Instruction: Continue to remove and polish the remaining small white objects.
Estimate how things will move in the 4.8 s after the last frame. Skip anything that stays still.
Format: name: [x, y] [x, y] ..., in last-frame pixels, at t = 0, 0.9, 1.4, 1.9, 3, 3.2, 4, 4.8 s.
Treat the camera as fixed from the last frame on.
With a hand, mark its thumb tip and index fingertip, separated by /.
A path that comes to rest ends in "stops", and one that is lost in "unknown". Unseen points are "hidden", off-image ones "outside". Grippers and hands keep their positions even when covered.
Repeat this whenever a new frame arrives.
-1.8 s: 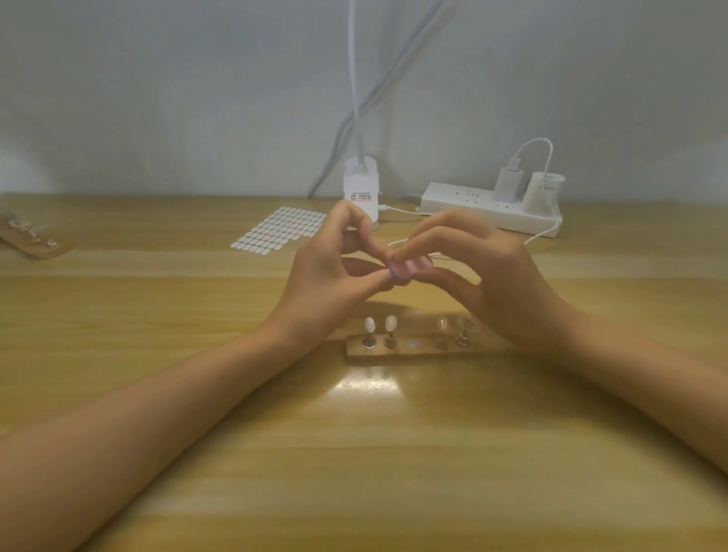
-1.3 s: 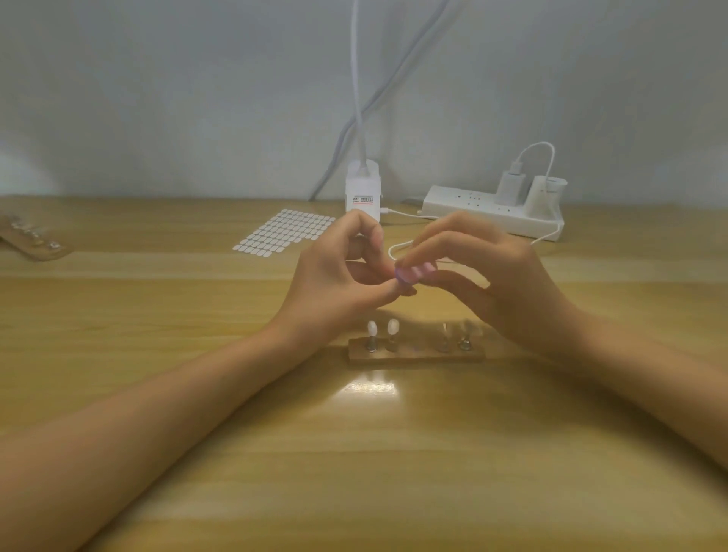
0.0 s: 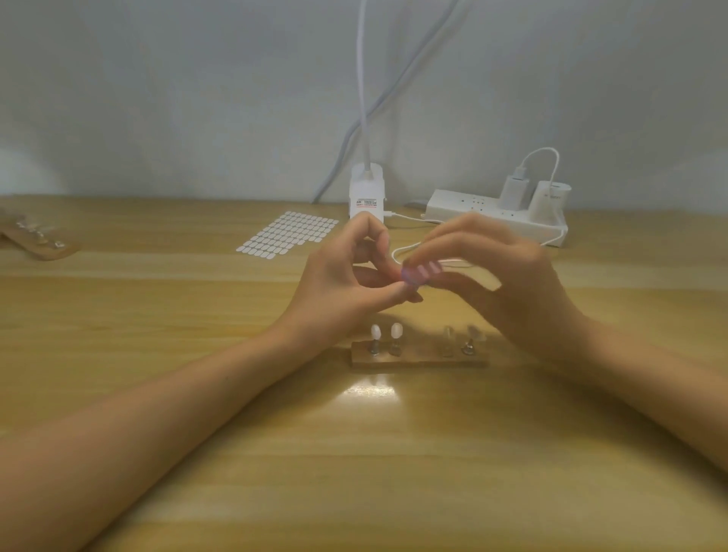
pink and purple nail buffer block: [421, 272] [429, 265] [429, 266] [434, 267] [446, 275] [439, 275] hidden [431, 255]
white nail tip on metal stand: hidden [411, 279] [411, 281] [411, 280] [426, 343] hidden hidden [407, 336]
white nail tip on metal stand: [448, 340] [448, 340] [448, 340] [448, 340] [448, 340] [448, 340] [439, 336] [401, 270]
left hand: [411, 287]/[378, 263] [406, 289]/[371, 264] [408, 289]/[370, 271] [405, 291]/[371, 269] [424, 344]/[435, 294] [428, 347]/[436, 301] [442, 351]/[435, 301] [406, 283]/[393, 240]
right hand: [420, 273]/[413, 263] [430, 265]/[422, 258] [430, 269]/[421, 259] [430, 267]/[426, 262] [437, 276]/[428, 268] [434, 276]/[427, 269] [429, 282]/[422, 274] [428, 259]/[424, 248]

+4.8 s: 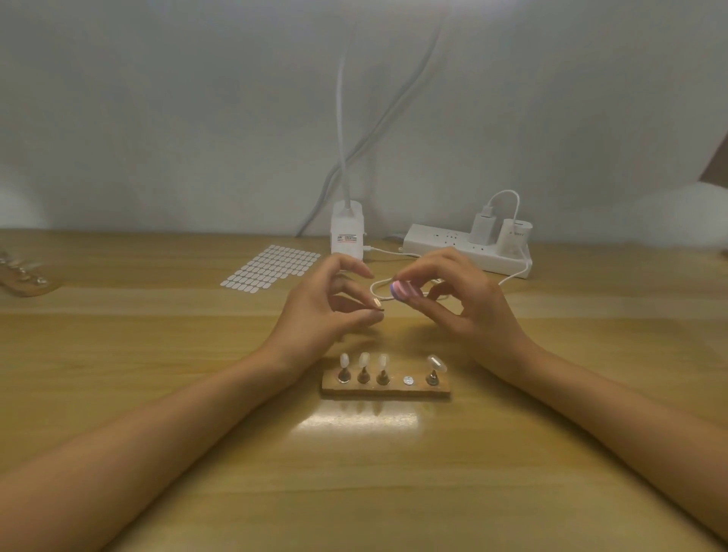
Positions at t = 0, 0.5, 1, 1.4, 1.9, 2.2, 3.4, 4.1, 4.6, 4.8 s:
pink and purple nail buffer block: [405, 290] [385, 312] [388, 304] [389, 304] [392, 303] [384, 314] [386, 309] [387, 307] [381, 322] [377, 323]
left hand: [383, 317]/[370, 277] [390, 319]/[369, 280] [389, 320]/[366, 286] [392, 317]/[367, 286] [390, 317]/[366, 286] [393, 318]/[366, 288] [390, 319]/[361, 290] [391, 320]/[362, 289] [390, 317]/[361, 286] [389, 318]/[356, 291]
right hand: [403, 294]/[399, 284] [393, 312]/[377, 295] [396, 306]/[384, 296] [398, 306]/[383, 293] [399, 304]/[385, 290] [394, 309]/[381, 296] [392, 313]/[383, 298] [395, 310]/[386, 294] [390, 316]/[380, 302] [385, 318]/[377, 304]

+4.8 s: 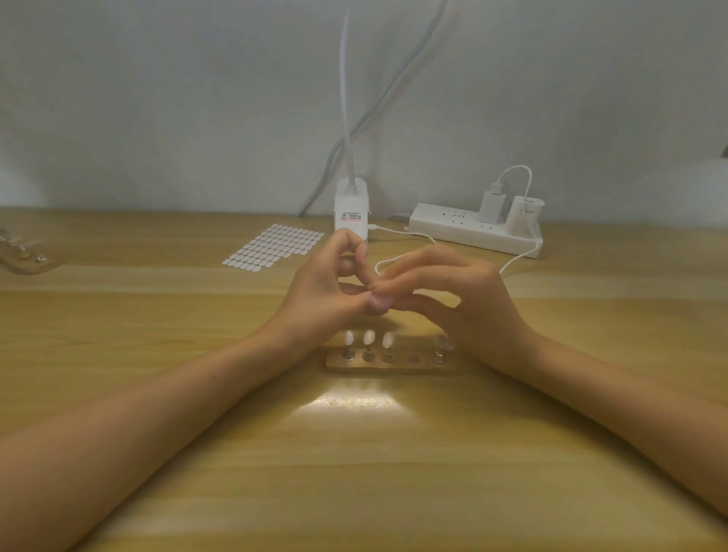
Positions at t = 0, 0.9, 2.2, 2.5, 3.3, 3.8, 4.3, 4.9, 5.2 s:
pink and purple nail buffer block: [382, 300] [382, 301] [412, 265] [406, 271] [389, 284] [396, 280] [394, 277] [389, 290] [387, 289]
left hand: [394, 296]/[361, 267] [389, 297]/[356, 271] [395, 284]/[371, 254] [395, 288]/[376, 251] [401, 287]/[368, 255] stops
right hand: [390, 296]/[382, 281] [392, 295]/[382, 282] [409, 268]/[402, 256] [404, 274]/[396, 262] [399, 284]/[389, 266] [401, 279]/[394, 255] [400, 280]/[391, 258] [398, 288]/[388, 268] [393, 290]/[385, 272]

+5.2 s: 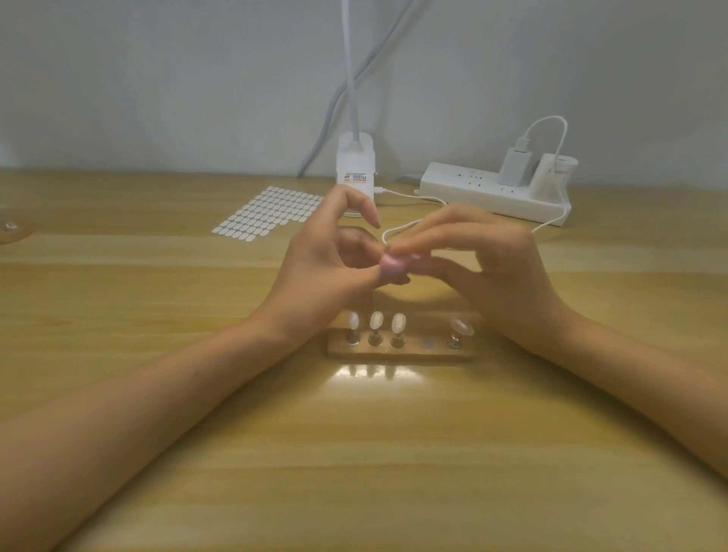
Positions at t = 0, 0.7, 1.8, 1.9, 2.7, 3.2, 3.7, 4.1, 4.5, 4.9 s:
pink and purple nail buffer block: [397, 264] [404, 251] [420, 249] [415, 260] [436, 234] [430, 234] [424, 230] [409, 253] [428, 223] [404, 261]
white nail tip on metal stand: hidden hidden [391, 272] [392, 270] [402, 262] stops
right hand: [403, 266]/[395, 245] [410, 257]/[402, 239] [412, 255]/[406, 235] [412, 257]/[405, 239] [427, 242]/[421, 225] [422, 243]/[415, 226] [416, 239]/[410, 220] [403, 253]/[396, 238] [420, 224]/[417, 217] [403, 256]/[397, 248]

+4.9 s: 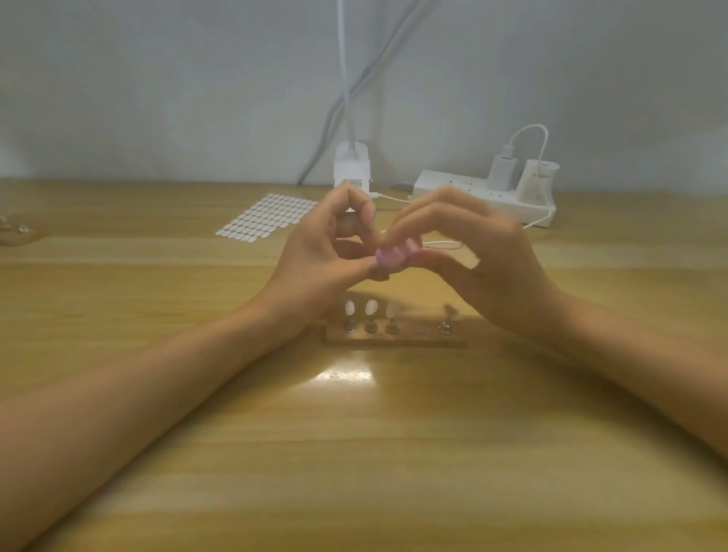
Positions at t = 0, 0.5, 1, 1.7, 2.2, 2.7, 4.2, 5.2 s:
pink and purple nail buffer block: [397, 254] [402, 244] [409, 234] [414, 226] [415, 232] [409, 238] [425, 227] [394, 264]
left hand: [410, 257]/[369, 231] [404, 263]/[362, 237] [403, 265]/[360, 241] [393, 269]/[356, 244] [396, 269]/[358, 245] [396, 269]/[359, 247] [396, 267]/[358, 242] [397, 262]/[358, 238]
right hand: [396, 249]/[390, 241] [399, 243]/[394, 234] [408, 235]/[397, 229] [408, 229]/[403, 222] [411, 235]/[405, 230] [408, 239]/[401, 234] [421, 234]/[414, 225] [408, 255]/[394, 241]

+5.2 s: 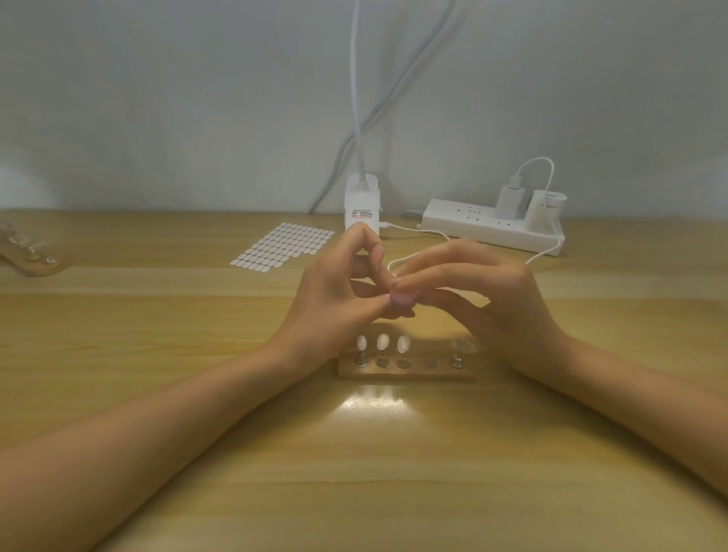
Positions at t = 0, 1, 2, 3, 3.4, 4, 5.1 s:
pink and purple nail buffer block: [405, 297] [450, 258] [445, 248] [422, 270] [412, 276] [397, 294] [405, 284]
white nail tip on metal stand: hidden [450, 320] hidden [426, 350] stops
white nail tip on metal stand: [460, 353] [460, 353] [460, 353] [403, 289] [404, 292] hidden hidden
left hand: [408, 295]/[369, 271] [457, 324]/[438, 264] [459, 354]/[468, 282] [410, 292]/[396, 242] [407, 298]/[392, 256] [407, 298]/[385, 262] [410, 298]/[383, 263]
right hand: [418, 289]/[404, 275] [441, 258]/[440, 251] [448, 251]/[441, 240] [422, 278]/[414, 261] [414, 284]/[407, 268] [407, 296]/[399, 281] [411, 289]/[402, 271]

